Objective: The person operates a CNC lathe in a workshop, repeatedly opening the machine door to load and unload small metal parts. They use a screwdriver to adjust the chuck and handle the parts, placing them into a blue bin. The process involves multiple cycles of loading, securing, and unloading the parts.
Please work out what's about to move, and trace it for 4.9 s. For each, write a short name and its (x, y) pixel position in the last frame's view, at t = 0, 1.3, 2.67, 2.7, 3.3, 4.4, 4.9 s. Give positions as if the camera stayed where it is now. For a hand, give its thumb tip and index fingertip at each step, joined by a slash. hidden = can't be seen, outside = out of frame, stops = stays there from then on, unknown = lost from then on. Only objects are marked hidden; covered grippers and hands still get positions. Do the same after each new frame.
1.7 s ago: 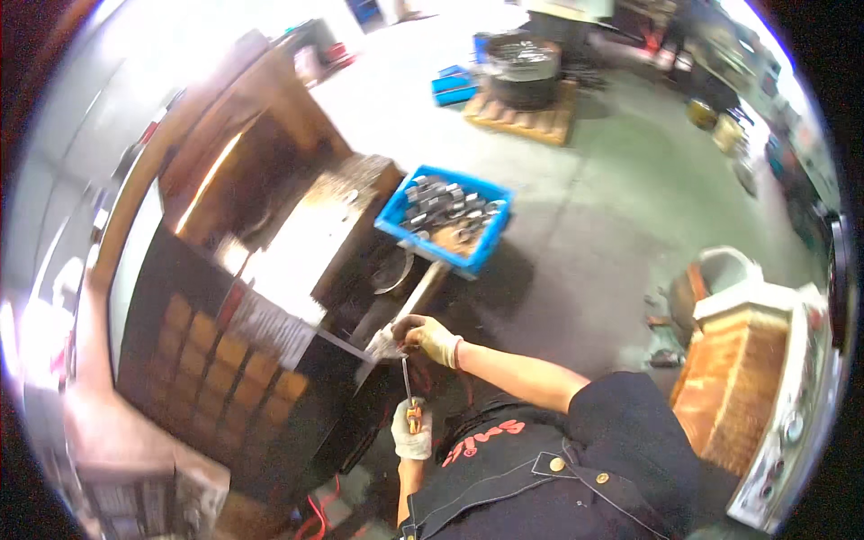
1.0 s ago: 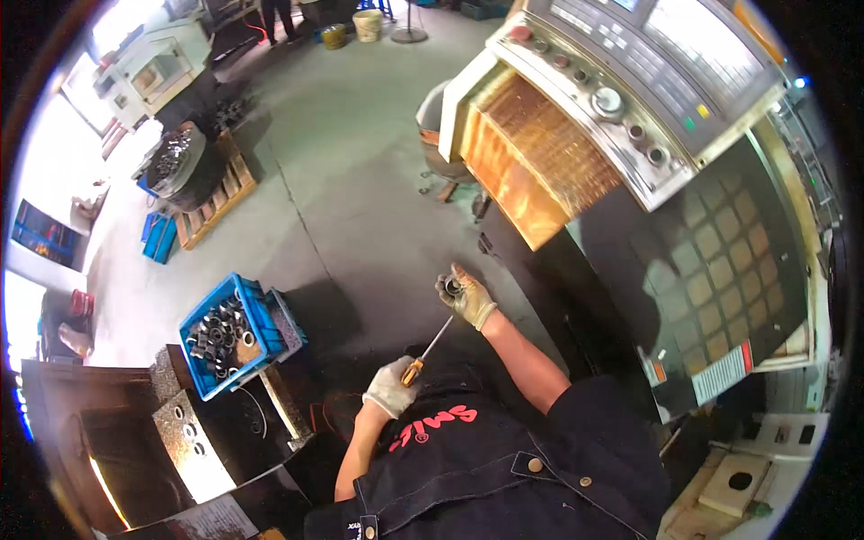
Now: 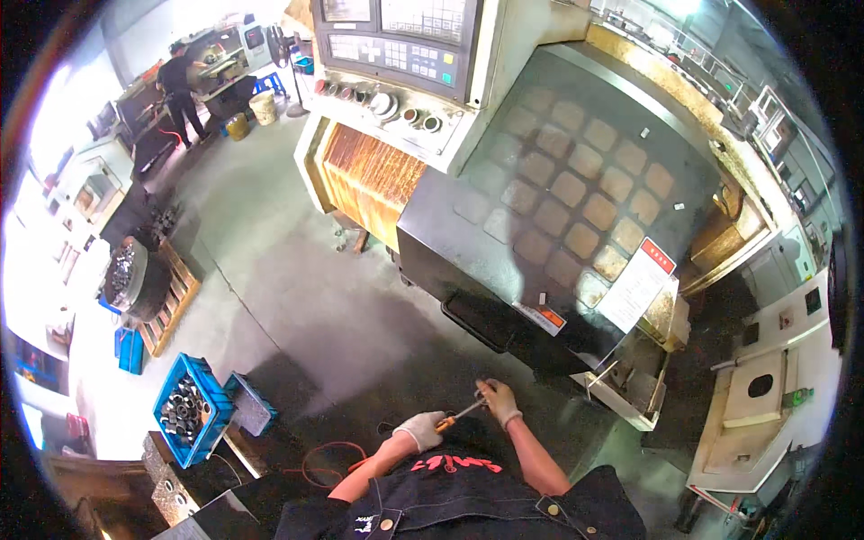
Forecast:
orange-handled screwdriver: (458, 416) (447, 365) (386, 347) (384, 345) (399, 355) (404, 367) (393, 360)
left hand: (439, 435)/(442, 423) (428, 381)/(438, 366) (375, 368)/(384, 357) (374, 367)/(384, 356) (388, 374)/(399, 364) (379, 375)/(387, 361) (381, 376)/(388, 364)
right hand: (478, 384)/(480, 392) (625, 370)/(634, 366) (624, 382)/(623, 376) (620, 376)/(619, 371) (616, 367)/(621, 368) (618, 363)/(619, 358) (621, 367)/(625, 362)

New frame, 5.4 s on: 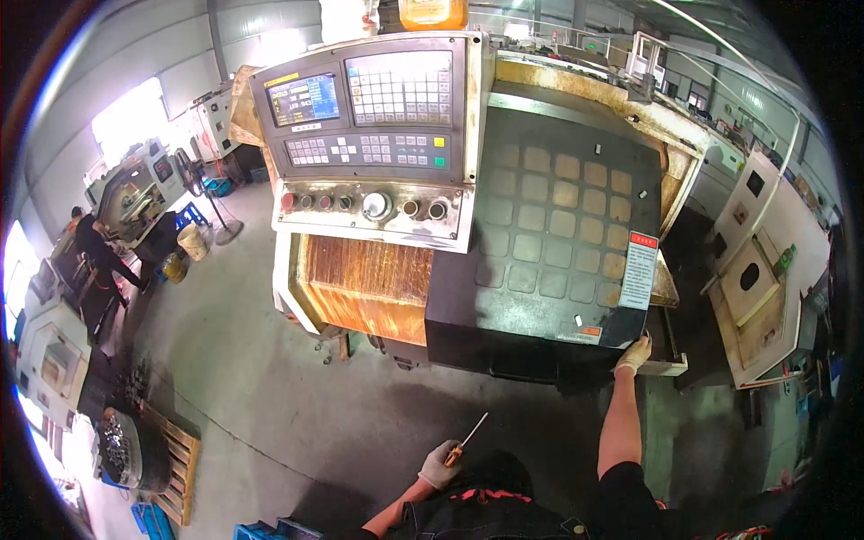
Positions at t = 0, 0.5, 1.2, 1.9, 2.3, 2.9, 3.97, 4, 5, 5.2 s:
orange-handled screwdriver: (463, 444) (461, 445) (453, 445) (456, 428) (506, 368) (528, 263) (538, 215) (538, 215) (508, 246) (493, 261)
dark sliding lathe door with pale grid window: (549, 239) (559, 242) (526, 244) (489, 212) (494, 165) stops
small metal ring: hidden hidden hidden (512, 315) (540, 326) (553, 316) (564, 325) (564, 325) (543, 277) (519, 236)
left hand: (460, 462)/(460, 448) (455, 462)/(455, 449) (449, 463)/(453, 452) (461, 444)/(462, 432) (508, 381)/(507, 371) (530, 278)/(522, 273) (536, 226)/(529, 224) (536, 226)/(529, 225) (517, 258)/(508, 254) (506, 273)/(497, 270)
right hand: (646, 335)/(646, 329) (645, 335)/(643, 330) (607, 327)/(607, 322) (514, 321)/(510, 314) (541, 322)/(534, 319) (556, 313)/(555, 313) (566, 323)/(565, 324) (567, 323)/(566, 324) (547, 273)/(538, 275) (524, 229)/(522, 236)

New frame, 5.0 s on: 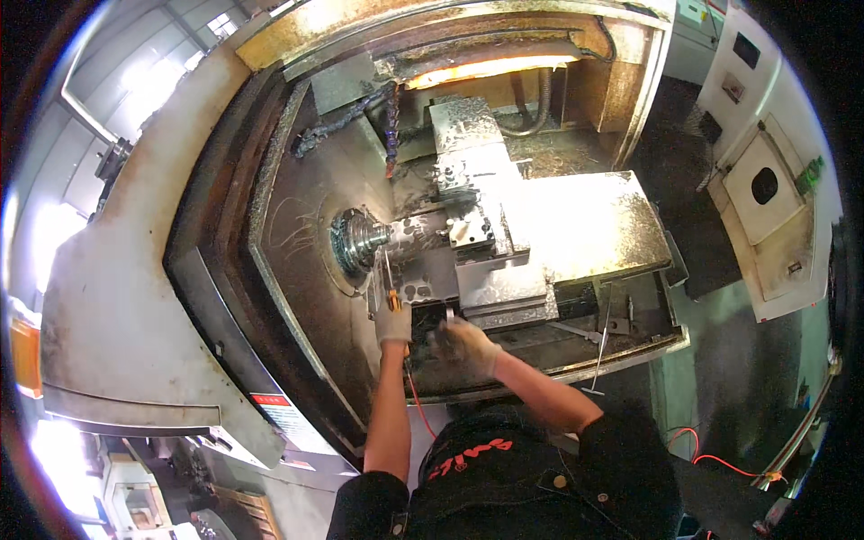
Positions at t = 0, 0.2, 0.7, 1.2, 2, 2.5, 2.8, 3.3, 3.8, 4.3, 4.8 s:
orange-handled screwdriver: (391, 286) (379, 316) (404, 317) (392, 278) (402, 318) (401, 422) (269, 495) (261, 469) (259, 465) (267, 454) (253, 450)
dark sliding lathe door with pale grid window: (229, 344) (229, 344) (229, 344) (229, 344) (229, 344) (229, 344) (229, 344) (229, 344) (229, 344) (229, 344) (253, 398)
small metal ring: (447, 325) (400, 263) (403, 245) (406, 230) (394, 228) (388, 232) (383, 236) (386, 233) (377, 237) (368, 266) (368, 266)
small metal ring: (386, 234) (386, 234) (409, 224) (418, 230) (408, 224) hidden hidden hidden hidden (382, 359) (369, 461)
left hand: (408, 301)/(397, 295) (400, 329)/(390, 324) (417, 335)/(405, 324) (399, 301)/(392, 298) (411, 336)/(396, 326) (403, 434)/(390, 418) (283, 507)/(268, 494) (266, 484)/(255, 458) (266, 485)/(257, 463) (277, 472)/(267, 452) (278, 476)/(260, 451)
right hand: (450, 320)/(440, 321) (402, 257)/(411, 253) (415, 209)/(410, 214) (403, 232)/(403, 233) (394, 235)/(395, 218) (389, 232)/(392, 223) (393, 231)/(396, 216) (394, 229)/(395, 217) (391, 231)/(396, 216) (390, 360)/(378, 346) (360, 465)/(360, 443)

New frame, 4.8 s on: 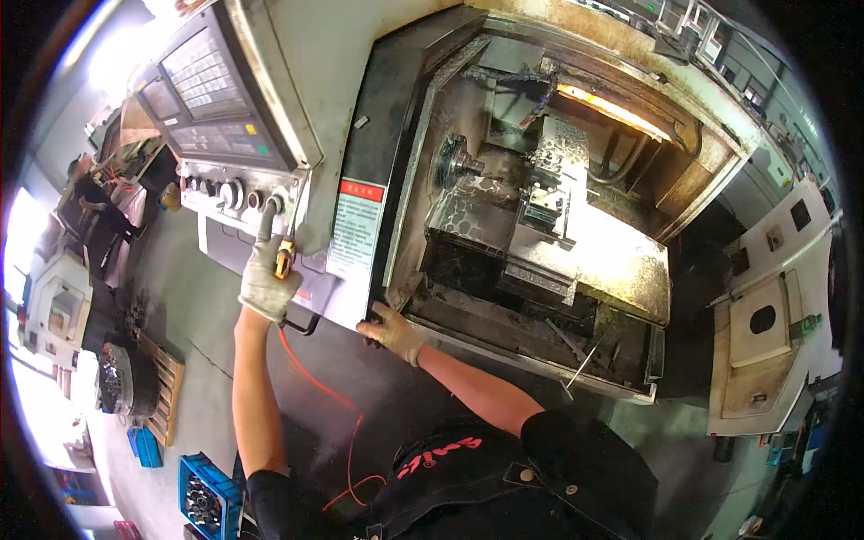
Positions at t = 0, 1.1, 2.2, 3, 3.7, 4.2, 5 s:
orange-handled screwdriver: (289, 238) (366, 469) (357, 516) (392, 524) (403, 516) (381, 487) (394, 471)
dark sliding lathe door with pale grid window: (367, 169) (420, 236) (420, 236) hidden hidden hidden hidden
small metal ring: (373, 324) hidden (218, 445) (265, 529) hidden hidden hidden
small metal ring: hidden hidden hidden hidden hidden (224, 531) outside
left hand: (291, 278)/(294, 243) (369, 481)/(367, 478) (373, 519)/(371, 521) (391, 516)/(396, 518) (401, 500)/(403, 509) (378, 475)/(379, 480) (390, 461)/(397, 466)
right hand: (360, 325)/(365, 311) (560, 374)/(557, 369) (229, 452)/(210, 446) (270, 532)/(272, 529) (229, 515)/(230, 517) (220, 530)/(226, 531) outside

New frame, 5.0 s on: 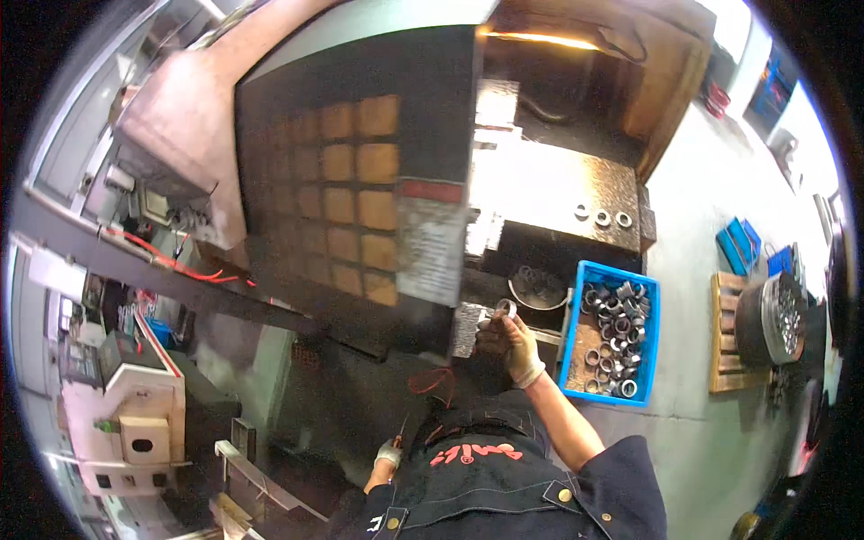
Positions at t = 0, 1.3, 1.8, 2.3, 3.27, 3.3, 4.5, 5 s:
orange-handled screwdriver: (400, 435) (342, 391) (351, 301) (360, 226) (361, 225) (366, 221) (367, 192) (369, 191)
dark sliding lathe door with amber grid window: (351, 202) (235, 210) (248, 149) stops
small metal ring: (505, 310) (365, 282) (376, 201) (402, 139) hidden hidden (395, 153) (389, 151)
small metal ring: hidden hidden (382, 147) (382, 147) (393, 154) (399, 151) (393, 164) (390, 163)
left hand: (401, 448)/(398, 439) (353, 410)/(349, 398) (365, 314)/(362, 305) (360, 243)/(357, 237) (361, 243)/(360, 241) (363, 241)/(362, 238) (366, 210)/(364, 208) (366, 208)/(363, 206)
right hand: (508, 316)/(497, 315) (359, 291)/(356, 285) (390, 198)/(395, 195) (389, 146)/(401, 139) (394, 150)/(393, 144) stops

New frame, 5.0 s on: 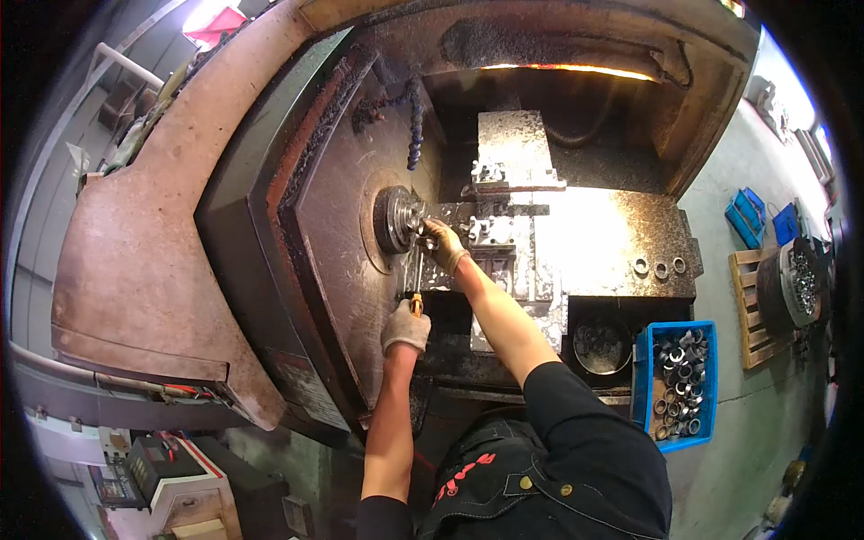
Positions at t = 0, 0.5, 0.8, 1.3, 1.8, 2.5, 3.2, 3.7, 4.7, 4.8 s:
orange-handled screwdriver: (417, 290) (431, 364) (388, 465) (336, 489) (276, 472) (271, 479) (247, 444) (235, 426) stops
left hand: (420, 314)/(412, 309) (438, 375)/(431, 367) (412, 459)/(405, 453) (359, 482)/(349, 473) (294, 479)/(278, 466) (297, 478)/(279, 465) (260, 450)/(245, 438) (248, 429)/(232, 416) (237, 429)/(238, 423) (236, 428)/(238, 424)

